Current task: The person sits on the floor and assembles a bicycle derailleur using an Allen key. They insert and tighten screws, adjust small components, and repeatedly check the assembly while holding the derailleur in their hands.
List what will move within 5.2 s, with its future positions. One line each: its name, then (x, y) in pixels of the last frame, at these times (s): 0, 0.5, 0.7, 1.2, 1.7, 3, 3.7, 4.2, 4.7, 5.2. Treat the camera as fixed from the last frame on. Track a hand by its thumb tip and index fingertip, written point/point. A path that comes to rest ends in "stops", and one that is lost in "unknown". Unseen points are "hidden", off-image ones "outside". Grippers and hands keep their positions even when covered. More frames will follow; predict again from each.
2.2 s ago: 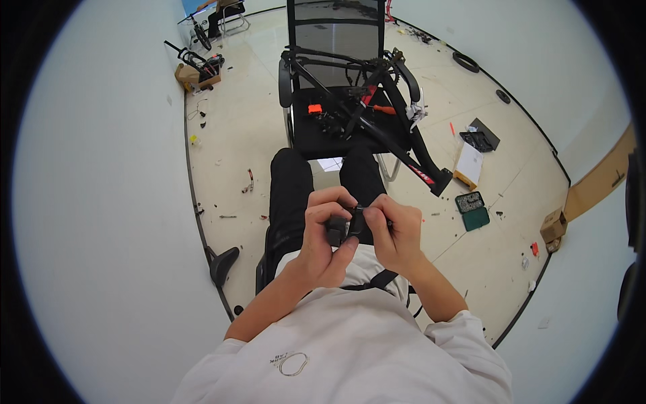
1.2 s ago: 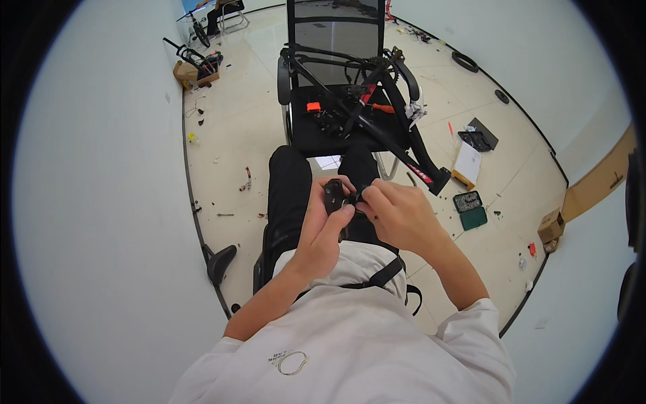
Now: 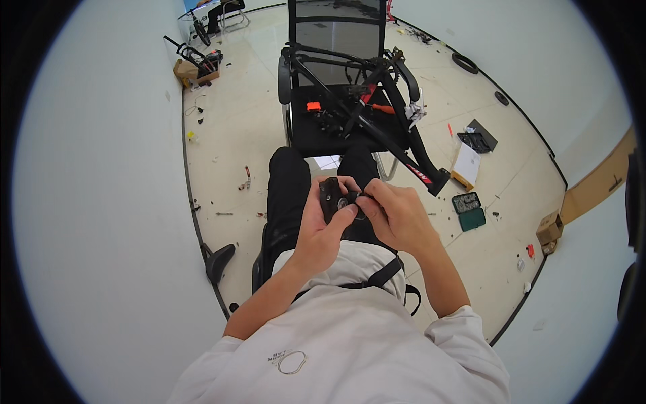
black bicycle derailleur: (336, 200) (337, 201) (335, 199) (333, 196) (337, 200) (323, 196) (306, 187) (317, 195) (327, 202) (306, 195)
black Allen key: (362, 195) (368, 198) (367, 196) (363, 191) (397, 191) (377, 176) (344, 199) (349, 181) (354, 164) (356, 182)
left hand: (353, 209)/(342, 192) (353, 207)/(343, 194) (351, 206)/(342, 189) (341, 198)/(334, 187) (350, 199)/(339, 192) (337, 193)/(324, 190) (302, 172)/(304, 174) (334, 185)/(342, 197) (327, 177)/(332, 190) (302, 162)/(308, 179)
right hand: (359, 200)/(372, 203) (363, 200)/(373, 205) (360, 200)/(370, 201) (374, 187)/(376, 200) (434, 109)/(431, 145) (389, 135)/(388, 155) (351, 231)/(365, 239) (320, 251)/(332, 236) (345, 121)/(344, 128) (382, 173)/(390, 188)

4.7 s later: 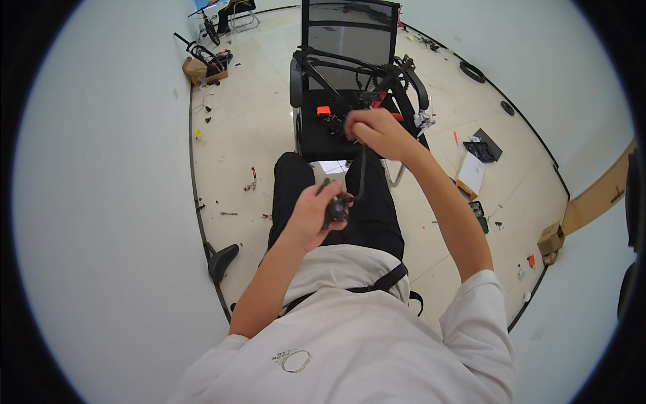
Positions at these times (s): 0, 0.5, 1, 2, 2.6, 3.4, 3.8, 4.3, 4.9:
black bicycle derailleur: (336, 207) (315, 199) (312, 195) (337, 214) (353, 208) (324, 200) (314, 197) (315, 196) (293, 184)
black Allen key: (363, 170) (364, 187) (335, 216) (371, 274) (351, 291) (366, 173) (358, 167) (364, 167) (344, 183)
left hand: (337, 182)/(341, 194) (313, 167)/(318, 184) (308, 167)/(316, 180) (340, 200)/(350, 197) (365, 220)/(364, 212) (346, 204)/(332, 190) (330, 200)/(323, 185) (322, 194)/(321, 180) (317, 184)/(297, 169)
right hand: (356, 128)/(355, 134) (391, 179)/(397, 194) (338, 261)/(355, 258) (344, 259)/(370, 249) (344, 297)/(366, 275) (345, 115)/(363, 138) (357, 134)/(364, 137) (368, 167)/(382, 153) (349, 193)/(359, 215)

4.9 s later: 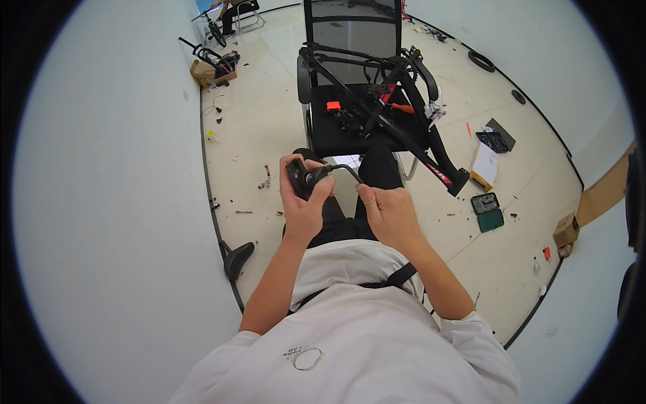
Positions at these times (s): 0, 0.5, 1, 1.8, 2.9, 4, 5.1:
black bicycle derailleur: (305, 179) (320, 189) (352, 197) (341, 193) (327, 192) (299, 184) (312, 201)
black Allen key: (356, 177) (359, 191) (355, 255) (375, 170) (365, 159) (333, 185) (360, 204)
left hand: (329, 178)/(308, 164) (340, 181)/(319, 171) (377, 209)/(361, 192) (369, 207)/(348, 187) (333, 168)/(331, 174) (300, 170)/(302, 175) (316, 211)/(307, 187)
right hand: (361, 186)/(372, 208) (362, 198)/(369, 246) (356, 255)/(365, 239) (333, 108)/(356, 124) (374, 150)/(378, 129) (334, 192)/(345, 214) (352, 223)/(355, 244)

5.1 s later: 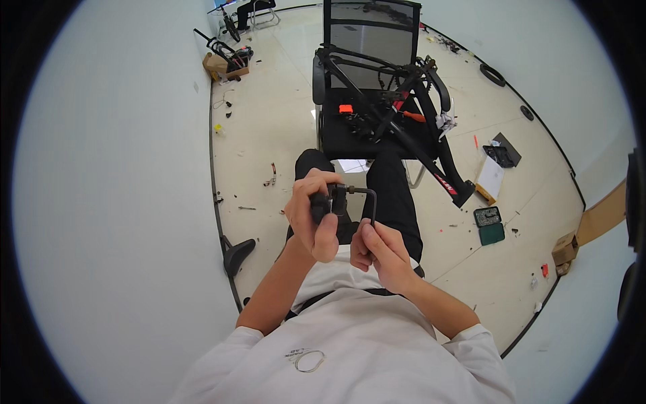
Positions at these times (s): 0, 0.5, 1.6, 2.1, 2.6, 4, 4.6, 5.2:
black bicycle derailleur: (328, 203) (339, 213) (340, 217) (339, 213) (342, 215) (341, 213) (353, 216) (362, 225)
black Allen key: (373, 209) (384, 211) (387, 223) (383, 213) (381, 209) (375, 205) (384, 213) (388, 228)
left hand: (332, 213)/(324, 188) (354, 223)/(329, 196) (353, 217)/(353, 198) (357, 212)/(353, 195) (347, 199)/(351, 196) (339, 188)/(346, 200) (359, 188)/(366, 207) (371, 204)/(372, 221)
right hand: (365, 227)/(366, 249) (378, 219)/(385, 248) (367, 232)/(384, 249) (380, 219)/(384, 249) (380, 217)/(368, 240) (374, 211)/(385, 243) (381, 220)/(396, 223) (376, 201)/(394, 198)

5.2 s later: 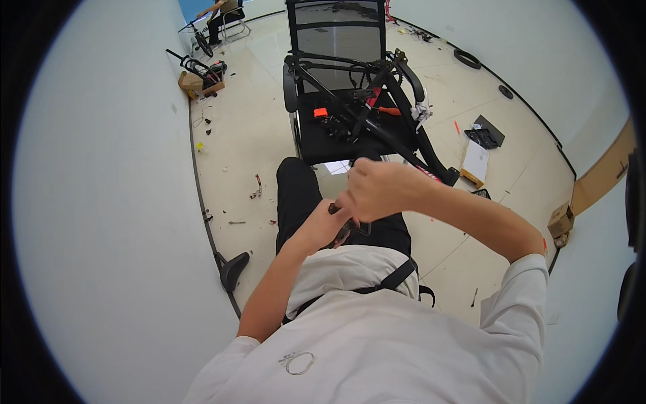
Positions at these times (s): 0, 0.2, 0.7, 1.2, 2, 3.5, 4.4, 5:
black bicycle derailleur: (343, 227) (334, 210) (332, 195) (332, 215) (333, 223) (337, 222) (336, 220) (331, 209)
black Allen key: (367, 227) (353, 193) (352, 203) (351, 210) (382, 196) (368, 210) (371, 244) (375, 226)
left hand: (349, 205)/(352, 221) (341, 195)/(348, 210) (338, 181)/(332, 185) (343, 193)/(345, 210) (344, 208)/(341, 210) (345, 194)/(345, 205) (342, 196)/(344, 203) (334, 182)/(344, 197)
right hand: (352, 202)/(369, 197) (339, 179)/(340, 156) (341, 178)/(341, 197) (356, 208)/(362, 206) (372, 192)/(348, 203) (366, 212)/(374, 201) (366, 213)/(354, 205) (370, 203)/(357, 191)

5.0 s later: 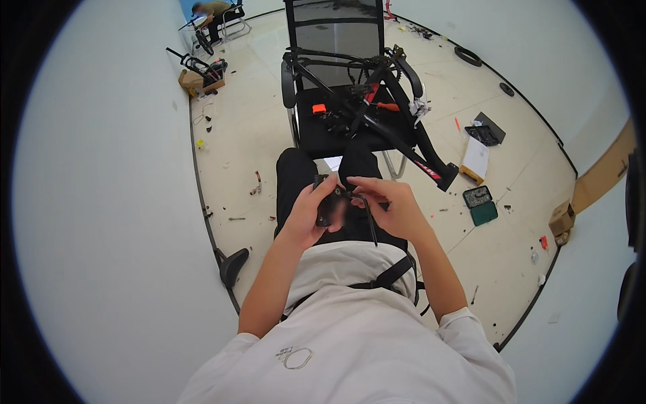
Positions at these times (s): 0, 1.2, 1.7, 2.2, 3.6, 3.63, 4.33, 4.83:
black Allen key: (370, 219) (364, 195) (359, 188) hidden hidden hidden (365, 200) (372, 198)
left hand: (330, 175)/(340, 190) (341, 188)/(344, 188) (345, 196)/(339, 186) (354, 202)/(342, 189) (337, 180)/(341, 189) (335, 180)/(341, 190) (332, 177)/(343, 185) (339, 182)/(345, 180)
right hand: (366, 196)/(353, 184) (357, 201)/(365, 188) (355, 194)/(354, 188) (360, 187)/(356, 183) (355, 192)/(355, 194) (355, 193)/(356, 195) (356, 207)/(359, 203) (361, 204)/(362, 201)

